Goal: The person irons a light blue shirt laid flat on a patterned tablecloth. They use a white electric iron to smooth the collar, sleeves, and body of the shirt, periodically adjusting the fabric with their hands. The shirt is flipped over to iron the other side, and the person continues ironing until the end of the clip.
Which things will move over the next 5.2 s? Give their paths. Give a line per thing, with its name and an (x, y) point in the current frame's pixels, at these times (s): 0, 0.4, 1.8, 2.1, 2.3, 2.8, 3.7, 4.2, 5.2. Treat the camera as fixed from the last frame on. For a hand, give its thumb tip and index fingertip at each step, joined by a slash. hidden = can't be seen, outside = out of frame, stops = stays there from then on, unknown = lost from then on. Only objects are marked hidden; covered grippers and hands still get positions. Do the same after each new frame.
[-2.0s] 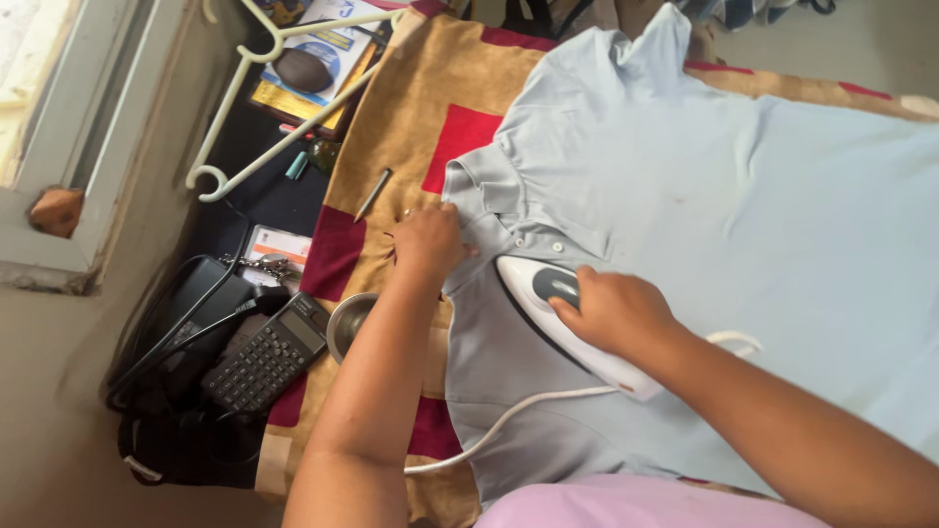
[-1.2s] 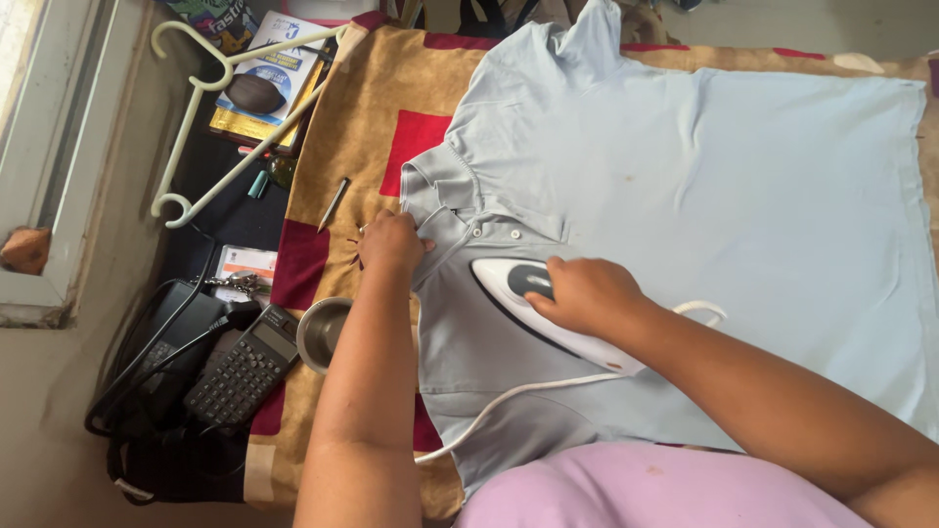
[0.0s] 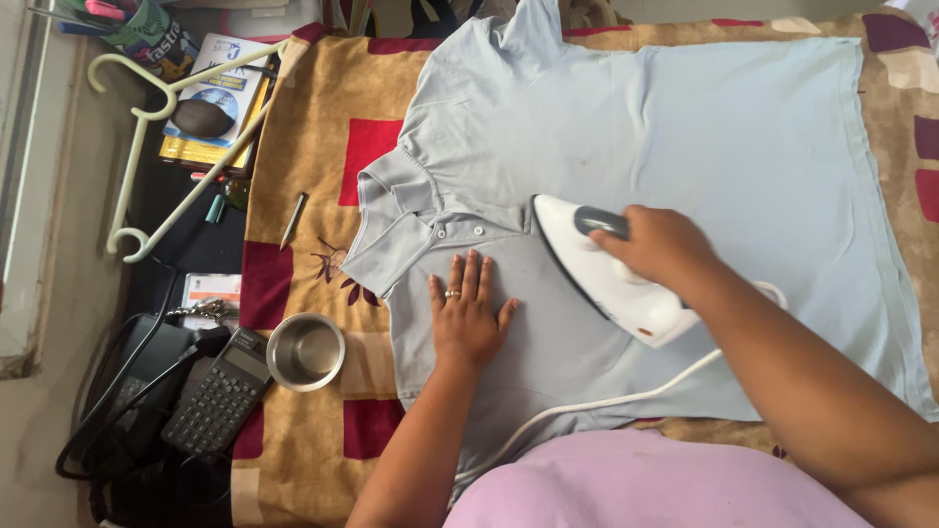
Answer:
white electric iron: (609, 268) (571, 237) (782, 211) (758, 216) (748, 222) (744, 227) (581, 179) (162, 520) outside
left hand: (514, 300)/(483, 257) (514, 307)/(484, 262) (565, 258)/(536, 211) (576, 211)/(549, 166) (574, 215)/(546, 177) (571, 236)/(547, 198) (439, 313)/(440, 305) outside outside
right hand: (595, 240)/(628, 237) (551, 208)/(583, 204) (777, 243)/(803, 227) (753, 248)/(781, 232) (752, 252)/(766, 239) (754, 261)/(758, 245) (632, 217)/(632, 187) (229, 497)/(195, 487) outside

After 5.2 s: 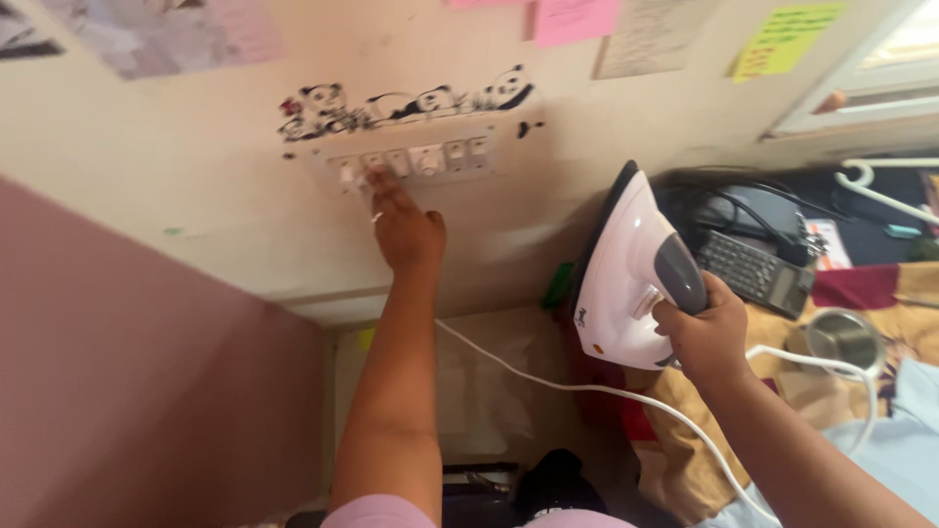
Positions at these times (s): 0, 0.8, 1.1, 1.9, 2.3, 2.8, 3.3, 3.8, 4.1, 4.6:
white electric iron: (634, 276) outside outside outside outside outside outside outside outside outside
light blue polo shirt: (880, 469) (880, 469) (880, 469) outside outside outside outside outside outside outside
left hand: (429, 212)/(377, 169) (857, 236)/(801, 141) outside (917, 431)/(938, 387) (903, 395)/(891, 370) (882, 379)/(863, 367) (897, 391)/(875, 373) (894, 382)/(870, 368) (893, 381)/(869, 367) outside
right hand: (660, 306)/(663, 283) outside outside outside outside outside outside outside outside outside

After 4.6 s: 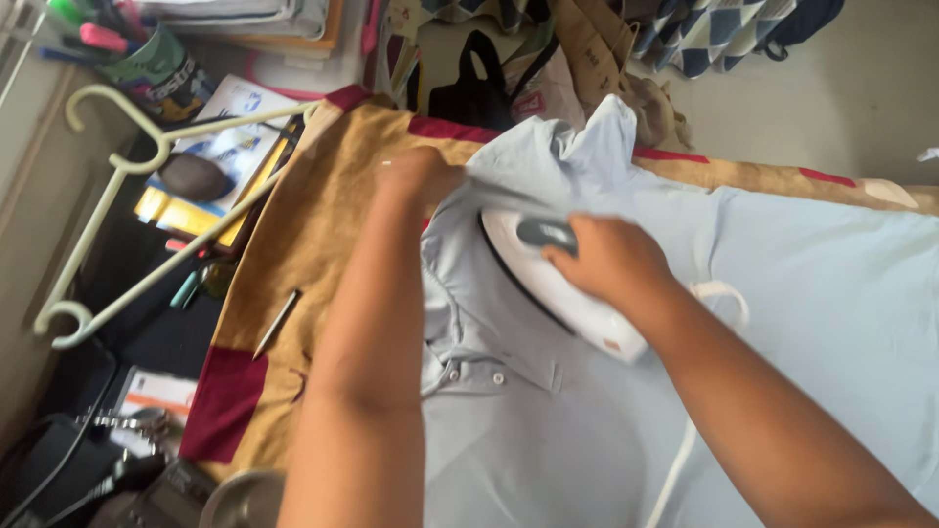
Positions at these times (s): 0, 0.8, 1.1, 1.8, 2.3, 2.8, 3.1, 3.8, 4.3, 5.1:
white electric iron: (562, 279) (565, 257) (577, 239) (738, 294) (742, 250) (714, 231) (691, 231) (689, 272) (652, 287) (551, 254)
light blue polo shirt: (646, 389) (671, 335) (660, 330) (639, 362) (648, 346) (652, 349) (647, 354) (676, 358) (657, 369) (641, 374)
left hand: (457, 174)/(432, 177) (478, 130)/(461, 120) (459, 132)/(454, 130) (592, 129)/(574, 125) (610, 141)/(588, 127) (588, 134)/(581, 128) (590, 134)/(580, 129) (470, 160)/(440, 149) (414, 256)/(391, 262) (411, 258)/(396, 263)
right hand: (548, 256)/(571, 240) (557, 255)/(578, 242) (556, 228)/(577, 227) (745, 263)/(774, 277) (746, 217)/(776, 226) (708, 198)/(738, 198) (680, 200)/(717, 199) (680, 280)/(692, 248) (646, 289)/(646, 253) (529, 237)/(554, 216)

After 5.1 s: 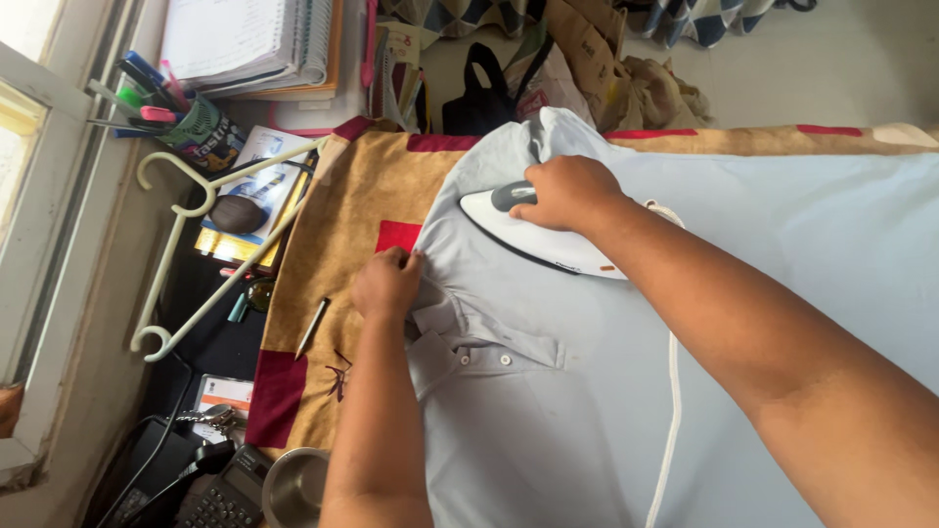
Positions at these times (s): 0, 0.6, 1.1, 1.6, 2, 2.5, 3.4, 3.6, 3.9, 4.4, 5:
white electric iron: (543, 232) (509, 229) (498, 235) (487, 244) (490, 241) (784, 239) (876, 278) (880, 272) (885, 270) (879, 277) (864, 271)
light blue polo shirt: (653, 337) (642, 344) (639, 342) (634, 338) (635, 348) (646, 319) (646, 319) (646, 319) (650, 290) (660, 295) (687, 347)
left hand: (419, 254)/(407, 261) (414, 258)/(397, 260) (411, 261)/(398, 257) (390, 263)/(373, 256) (391, 264)/(380, 258) (528, 240)/(498, 196) (540, 241)/(509, 201) (525, 218)/(508, 182) (501, 130)/(465, 107) (510, 112)/(494, 101) (610, 365)/(610, 306)
right hand: (518, 219)/(541, 195) (486, 225)/(506, 196) (472, 226)/(493, 199) (465, 243)/(480, 212) (461, 226)/(491, 200) (821, 273)/(838, 259) (882, 323)/(884, 315) (882, 314)/(884, 304) (882, 306)/(895, 288) (879, 309)/(895, 289) (868, 308)/(861, 297)

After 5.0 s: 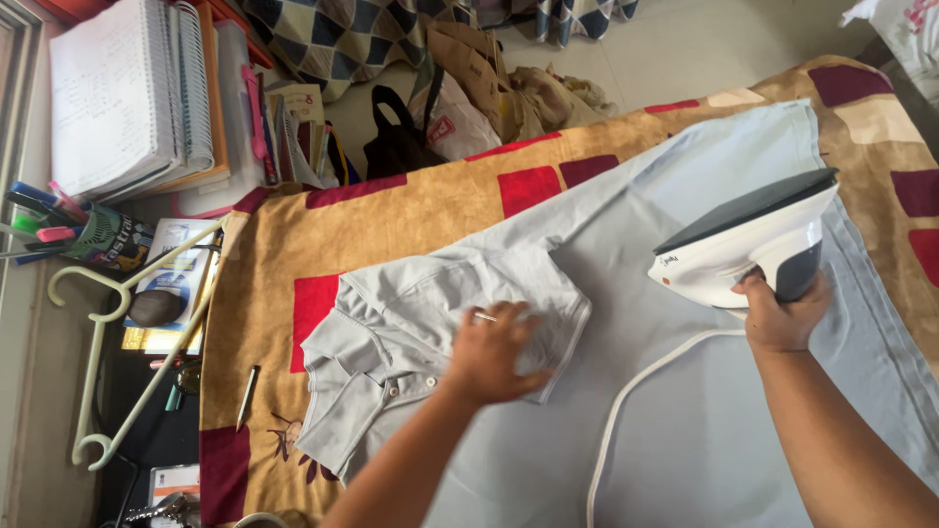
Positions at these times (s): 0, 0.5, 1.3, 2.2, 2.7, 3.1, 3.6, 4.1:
white electric iron: (745, 245) (758, 259) (624, 300) (534, 360) (531, 363) (559, 348) outside outside
light blue polo shirt: (609, 345) (628, 349) (621, 389) (614, 394) (614, 394) (606, 387) (607, 355) (607, 326)
left hand: (544, 375)/(535, 320) (540, 351)/(547, 321) (438, 333)/(388, 328) (536, 436)/(528, 399) (547, 441)/(547, 426) (538, 440)/(538, 427) (532, 359)/(530, 342) (516, 351)/(506, 328)
right hand: (756, 278)/(748, 269) (760, 283)/(755, 274) (650, 284)/(656, 251) (545, 331)/(548, 306) (535, 330)/(543, 306) (575, 316)/(582, 291) outside outside

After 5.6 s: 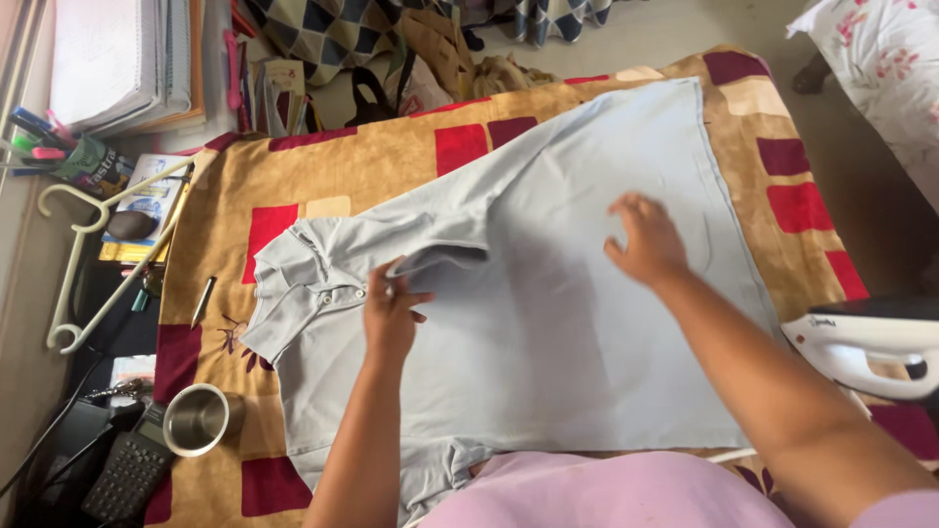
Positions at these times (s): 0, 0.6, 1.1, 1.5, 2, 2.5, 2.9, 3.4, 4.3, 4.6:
light blue polo shirt: (528, 293) (514, 315) (540, 293) (417, 127) (529, 92) (522, 206) (529, 228) (524, 250) (569, 259) (566, 255)
left hand: (405, 287)/(400, 263) (374, 352)/(321, 285) (314, 199)/(335, 198) (182, 15)/(167, 23) (360, 165)/(305, 151) (374, 344)/(354, 343) (416, 419)/(406, 404) (363, 199)/(339, 195) (451, 337)/(448, 314) (453, 271)/(438, 251)
right hand: (608, 241)/(612, 210) (613, 198)/(608, 184) (622, 201)/(608, 191) (684, 59)/(686, 18) (711, 131)/(710, 95) (706, 263)/(701, 257) (727, 330)/(701, 329) (633, 236)/(622, 235) (634, 173)/(638, 164) (603, 190)/(613, 167)

